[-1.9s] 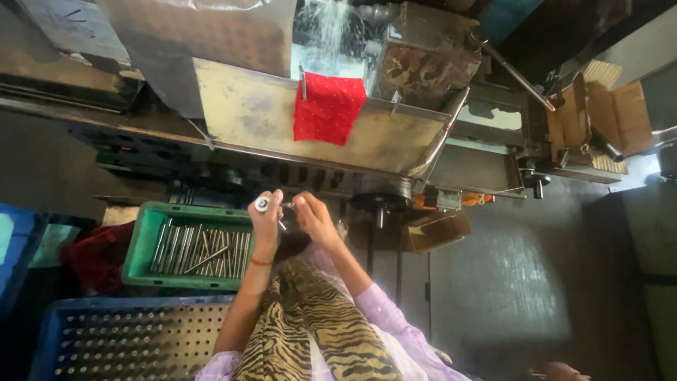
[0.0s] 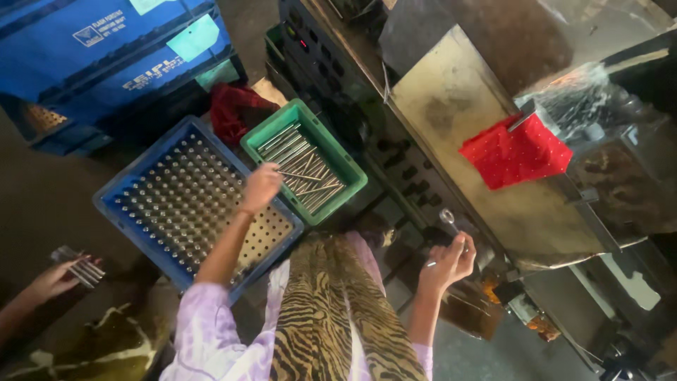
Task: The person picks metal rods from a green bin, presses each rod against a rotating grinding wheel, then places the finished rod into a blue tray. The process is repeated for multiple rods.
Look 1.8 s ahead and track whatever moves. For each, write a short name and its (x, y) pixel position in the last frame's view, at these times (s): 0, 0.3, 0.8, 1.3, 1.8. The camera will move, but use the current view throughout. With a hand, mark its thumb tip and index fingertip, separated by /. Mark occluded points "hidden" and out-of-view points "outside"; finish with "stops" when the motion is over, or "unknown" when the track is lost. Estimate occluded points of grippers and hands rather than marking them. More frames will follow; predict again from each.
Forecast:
metal ring gauge with handle: (453, 225) (442, 245) (438, 246) (438, 251) (426, 229)
left hand: (285, 170)/(284, 162) (314, 192)/(315, 157) (318, 173)/(321, 168) (300, 150)/(283, 125) (310, 173)/(311, 162)
right hand: (461, 238)/(459, 236) (449, 257)/(450, 255) (445, 258)/(446, 255) (441, 261)/(444, 258) (429, 239)/(430, 235)

